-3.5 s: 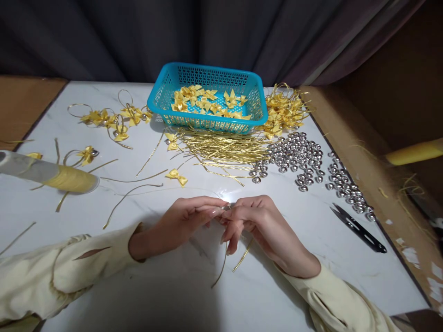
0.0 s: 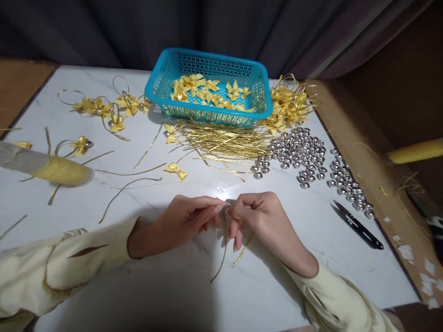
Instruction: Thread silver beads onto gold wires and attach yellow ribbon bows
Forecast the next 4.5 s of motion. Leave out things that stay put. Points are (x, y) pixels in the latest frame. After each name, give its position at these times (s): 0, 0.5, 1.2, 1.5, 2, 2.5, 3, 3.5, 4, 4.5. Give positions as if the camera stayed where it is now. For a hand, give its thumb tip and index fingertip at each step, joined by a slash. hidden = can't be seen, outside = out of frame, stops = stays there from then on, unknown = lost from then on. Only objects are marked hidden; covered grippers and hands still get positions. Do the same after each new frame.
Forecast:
left hand: (215, 209)/(227, 211) (219, 210)/(228, 211) (219, 209)/(228, 211) (219, 209)/(228, 211) (218, 210)/(230, 201) stops

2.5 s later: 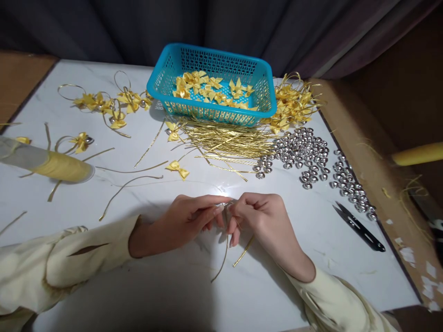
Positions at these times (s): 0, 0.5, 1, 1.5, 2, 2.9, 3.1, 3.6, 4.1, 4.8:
thin sewing needle: (229, 204) (230, 204) (229, 204) (229, 204) (229, 204) (227, 204) (222, 203) (229, 205) (240, 194) (238, 194)
left hand: (218, 209)/(230, 204) (220, 208)/(231, 204) (219, 209)/(232, 205) (217, 210)/(230, 206) (220, 208)/(232, 204) (219, 209)/(232, 205) (217, 205)/(227, 199) (227, 211)/(244, 193) (243, 214)/(238, 226) (242, 211)/(228, 227)
right hand: (234, 211)/(239, 226) (235, 211)/(240, 225) (236, 213)/(241, 227) (234, 212)/(239, 226) (236, 212)/(239, 226) (232, 210)/(235, 226) (231, 207)/(236, 225) (233, 202)/(226, 198) (244, 189)/(236, 194) (244, 186)/(247, 192)

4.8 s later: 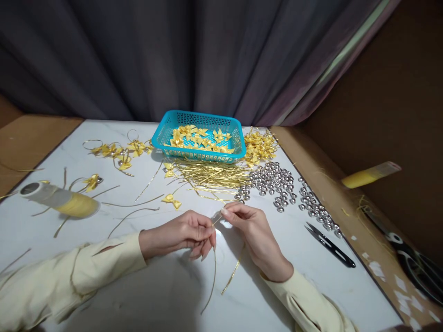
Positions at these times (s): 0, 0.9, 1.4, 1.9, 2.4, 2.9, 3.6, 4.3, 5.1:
thin sewing needle: (217, 218) (218, 201) (219, 190) (245, 196) (247, 200) (246, 199) (241, 204) stops
fine yellow thread: (170, 210) hidden hidden (240, 196) (242, 199) (241, 198) (237, 203) stops
left hand: (220, 230)/(211, 246) (223, 226)/(219, 241) (223, 200)/(224, 209) (244, 196)/(240, 210) (244, 207)/(243, 222) (244, 206)/(238, 219) (233, 214)/(231, 225) (238, 204)/(233, 230) (237, 205)/(231, 228)
right hand: (221, 211)/(224, 216) (215, 212)/(209, 222) (228, 185)/(225, 186) (246, 194)/(252, 215) (252, 206)/(262, 225) (252, 202)/(266, 221) (247, 208)/(251, 230) (251, 205)/(249, 228) (253, 204)/(251, 226)

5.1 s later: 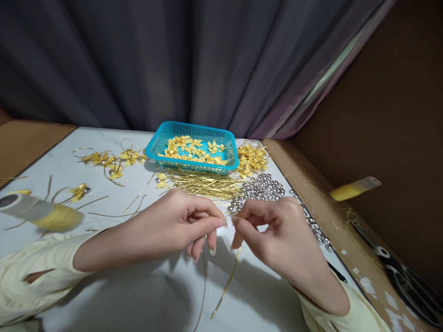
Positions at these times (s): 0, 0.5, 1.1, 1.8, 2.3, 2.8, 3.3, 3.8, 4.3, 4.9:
thin sewing needle: (231, 217) (231, 217) (231, 217) (231, 216) (231, 217) (231, 217) (231, 217) (231, 218) (241, 225) (249, 218)
fine yellow thread: (227, 217) (226, 217) (226, 217) (226, 217) (226, 217) (226, 217) (226, 218) (227, 218) (219, 228) hidden
left hand: (226, 221)/(220, 245) (224, 224)/(220, 244) (224, 224)/(221, 243) (223, 223)/(220, 243) (222, 225)/(219, 243) (224, 225)/(221, 243) (222, 225)/(221, 243) (223, 227)/(222, 245) (200, 230)/(202, 238) (272, 280)/(276, 296)
right hand: (241, 220)/(239, 243) (241, 220)/(238, 243) (242, 221)/(241, 243) (241, 220)/(238, 243) (242, 220)/(239, 244) (240, 221)/(238, 243) (241, 221)/(239, 245) (241, 220)/(238, 243) (247, 222)/(245, 236) (253, 220)/(244, 224)

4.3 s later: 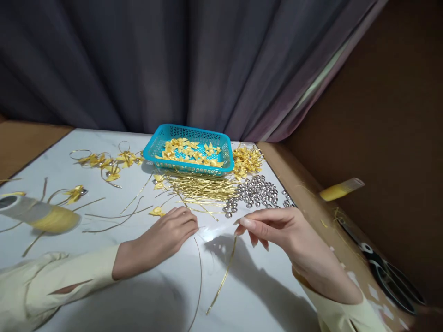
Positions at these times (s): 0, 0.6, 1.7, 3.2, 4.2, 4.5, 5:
thin sewing needle: (235, 223) (243, 218) (233, 250) hidden (236, 254) (239, 252) (238, 256)
fine yellow thread: (215, 228) hidden hidden hidden hidden hidden (139, 226)
left hand: (197, 230)/(199, 238) (263, 273)/(267, 288) (245, 272)/(240, 231) (238, 273)/(250, 253) (230, 295)/(236, 248) (227, 290)/(236, 250) (225, 284)/(237, 266)
right hand: (241, 221)/(239, 234) (246, 219)/(238, 223) (237, 251)/(233, 257) (256, 250)/(239, 266) (236, 259)/(242, 258) (239, 254)/(250, 258) (239, 241)/(249, 256)

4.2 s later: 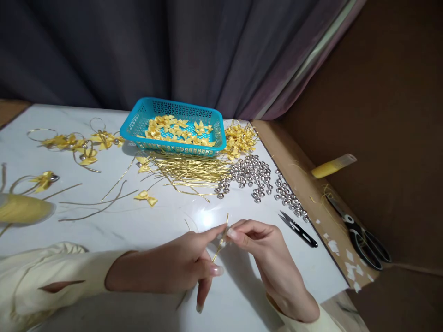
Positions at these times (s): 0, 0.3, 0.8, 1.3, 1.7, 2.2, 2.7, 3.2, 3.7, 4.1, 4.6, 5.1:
thin sewing needle: (226, 232) (229, 230) (228, 234) (228, 240) (232, 240) (232, 242) (232, 244) hidden hidden hidden (221, 218) (223, 209)
fine yellow thread: hidden hidden (118, 211) (116, 212) (115, 212) (115, 212) (115, 212) (113, 214) (147, 210) (167, 207) (186, 204) (196, 196)
left hand: (220, 270)/(227, 226) (216, 266)/(228, 227) (214, 261)/(228, 242) (233, 244)/(217, 266) (224, 239)/(223, 262) (232, 250)/(220, 279) (224, 247)/(217, 275) (226, 250)/(211, 279) (224, 243)/(219, 263) (222, 249)/(218, 279) (181, 221)/(184, 206) (180, 224)/(187, 198)
right hand: (225, 237)/(231, 236) (228, 233)/(240, 236) (229, 220)/(239, 233) (227, 232)/(241, 252) (247, 227)/(238, 221) (236, 242)/(240, 225) (242, 237)/(234, 235) (231, 245)/(233, 262) (255, 228)/(221, 216) (217, 236)/(205, 225) (238, 209)/(227, 215) (236, 198)/(229, 207)

